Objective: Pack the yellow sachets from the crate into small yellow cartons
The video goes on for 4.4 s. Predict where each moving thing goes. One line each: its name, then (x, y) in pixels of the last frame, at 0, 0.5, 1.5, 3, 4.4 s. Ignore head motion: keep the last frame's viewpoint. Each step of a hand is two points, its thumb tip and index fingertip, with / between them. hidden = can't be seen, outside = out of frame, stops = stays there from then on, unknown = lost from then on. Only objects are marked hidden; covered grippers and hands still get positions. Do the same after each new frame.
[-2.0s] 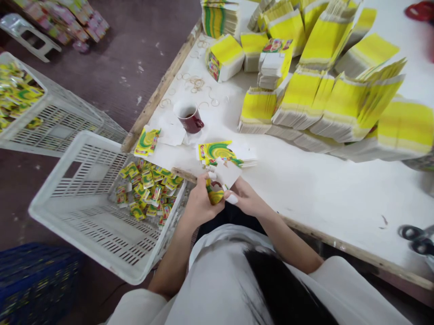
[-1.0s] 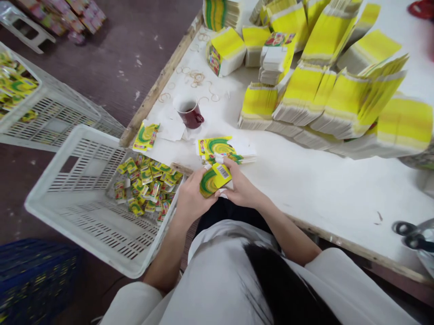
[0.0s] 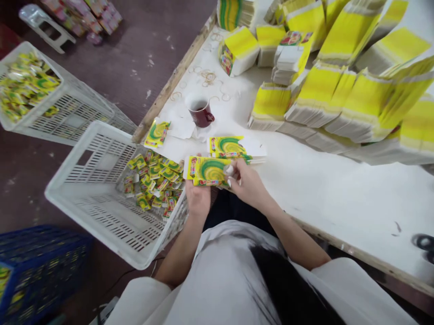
small yellow-green carton: (210, 172) (195, 179) (222, 179) (221, 181) hidden
small yellow-green carton: (232, 146) (232, 146) (232, 146) (232, 146) (214, 169)
left hand: (194, 188)/(198, 156) (180, 180)/(212, 162) (230, 205)/(220, 171) (228, 192)/(219, 171) (199, 177)/(196, 171)
right hand: (229, 179)/(232, 174) (215, 196)/(221, 191) (230, 184)/(222, 186) (228, 189)/(218, 181) (231, 181)/(233, 177)

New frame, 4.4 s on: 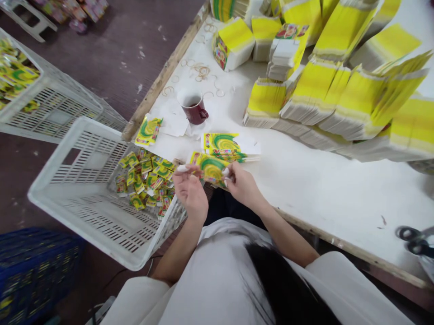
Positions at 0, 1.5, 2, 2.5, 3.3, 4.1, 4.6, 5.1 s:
small yellow-green carton: (209, 169) (221, 179) (224, 186) (219, 178) (221, 176) hidden hidden hidden
small yellow-green carton: (227, 144) (227, 144) (227, 144) (227, 144) (227, 144) (206, 169) (209, 175) (217, 182)
left hand: (193, 177)/(190, 171) (232, 193)/(219, 170) (230, 197)/(226, 180) (220, 188)/(215, 170) (228, 189)/(217, 170) (186, 181)/(201, 164) (198, 178)/(206, 171) (224, 210)/(212, 168)
right hand: (227, 179)/(229, 176) (230, 176)/(242, 147) (226, 191)/(213, 169) (228, 183)/(220, 164) (224, 183)/(223, 155) (226, 180)/(230, 170) (217, 185)/(217, 177) (229, 187)/(221, 192)

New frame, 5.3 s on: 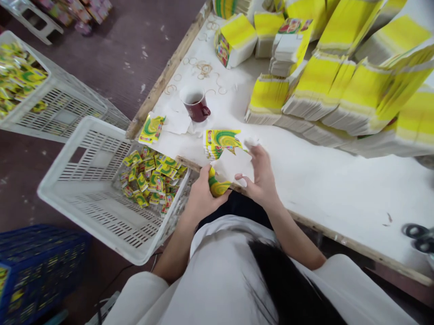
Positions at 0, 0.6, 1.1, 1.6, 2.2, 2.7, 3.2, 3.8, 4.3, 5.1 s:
small yellow-green carton: (226, 172) (223, 177) (220, 179) (219, 180) (218, 174) (217, 172) hidden hidden hidden hidden
small yellow-green carton: (227, 139) (227, 139) (227, 139) (227, 139) (227, 139) (227, 139) (226, 140) (195, 177) (199, 174) (216, 182)
left hand: (231, 191)/(217, 165) (229, 190)/(220, 165) (221, 191)/(217, 171) (220, 192)/(216, 172) (214, 175)/(205, 166) (214, 172)/(206, 164) (144, 177)/(129, 179) (186, 183)/(206, 157) (205, 185)/(205, 168) unknown
right hand: (235, 176)/(245, 146) (229, 181)/(217, 162) (233, 187)/(225, 183) (234, 185)/(227, 183) (231, 181)/(225, 175) (227, 180)/(225, 159) (238, 150)/(240, 142) (216, 189)/(221, 183) (217, 187)/(220, 177) (230, 181)/(224, 187)

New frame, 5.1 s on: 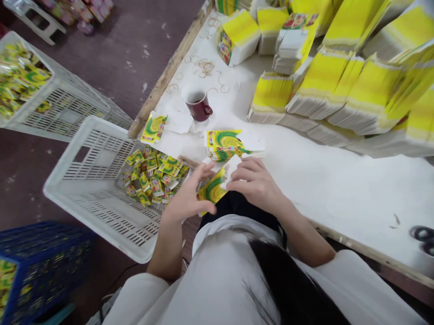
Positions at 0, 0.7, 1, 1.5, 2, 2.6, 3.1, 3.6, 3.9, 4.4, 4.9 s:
small yellow-green carton: (218, 182) (225, 179) (226, 174) (222, 180) (221, 172) (221, 177) (222, 176) (183, 175) hidden hidden hidden
small yellow-green carton: (229, 140) (229, 140) (229, 140) (229, 140) (229, 140) (229, 140) (229, 140) (229, 140) (229, 138) (195, 173) (219, 174)
right hand: (233, 181)/(226, 187) (224, 185)/(217, 162) (234, 178)/(227, 157) (235, 184)/(225, 182) (231, 180)/(229, 171) (236, 181)/(227, 178) (232, 184)/(228, 172) (225, 170)/(229, 149) (240, 151)/(242, 146) (212, 197)/(220, 181) (234, 172)/(228, 172)

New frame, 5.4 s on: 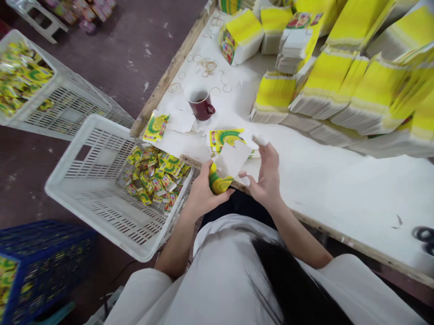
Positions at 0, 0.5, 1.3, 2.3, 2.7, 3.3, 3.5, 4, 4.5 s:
small yellow-green carton: (229, 138) (229, 138) (229, 138) (213, 168) (210, 172) (226, 175) (234, 174) (230, 179) (224, 178)
left hand: (232, 190)/(218, 161) (231, 190)/(223, 168) (225, 187)/(222, 167) (208, 187)/(205, 159) (207, 178)/(213, 160) (230, 202)/(221, 164) (238, 192)/(222, 164) (235, 193)/(233, 174) (223, 192)/(218, 170)
right hand: (236, 175)/(245, 145) (228, 179)/(218, 166) (235, 183)/(228, 176) (230, 176)/(236, 167) (220, 188)/(228, 177) (234, 183)/(226, 182) (238, 175)/(243, 150) (226, 188)/(218, 164) (233, 183)/(224, 170)

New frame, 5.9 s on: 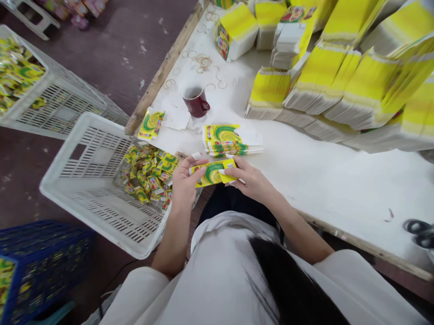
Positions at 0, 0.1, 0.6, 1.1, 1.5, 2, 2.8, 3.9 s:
small yellow-green carton: (227, 135) (227, 135) (227, 135) (224, 136) (201, 159) (194, 170) (211, 169) (214, 174)
left hand: (210, 167)/(200, 156) (209, 167)/(200, 156) (212, 167)/(204, 159) (148, 175)/(135, 174) (180, 180)/(187, 153) (191, 177)/(204, 165) (220, 189)/(206, 159) (221, 185)/(212, 166)
right hand: (228, 180)/(221, 173) (228, 180)/(221, 175) (226, 176)/(224, 158) (238, 145)/(238, 138) (225, 162)/(232, 157) (207, 187)/(213, 176) (220, 174)/(221, 152) (226, 179)/(211, 173)

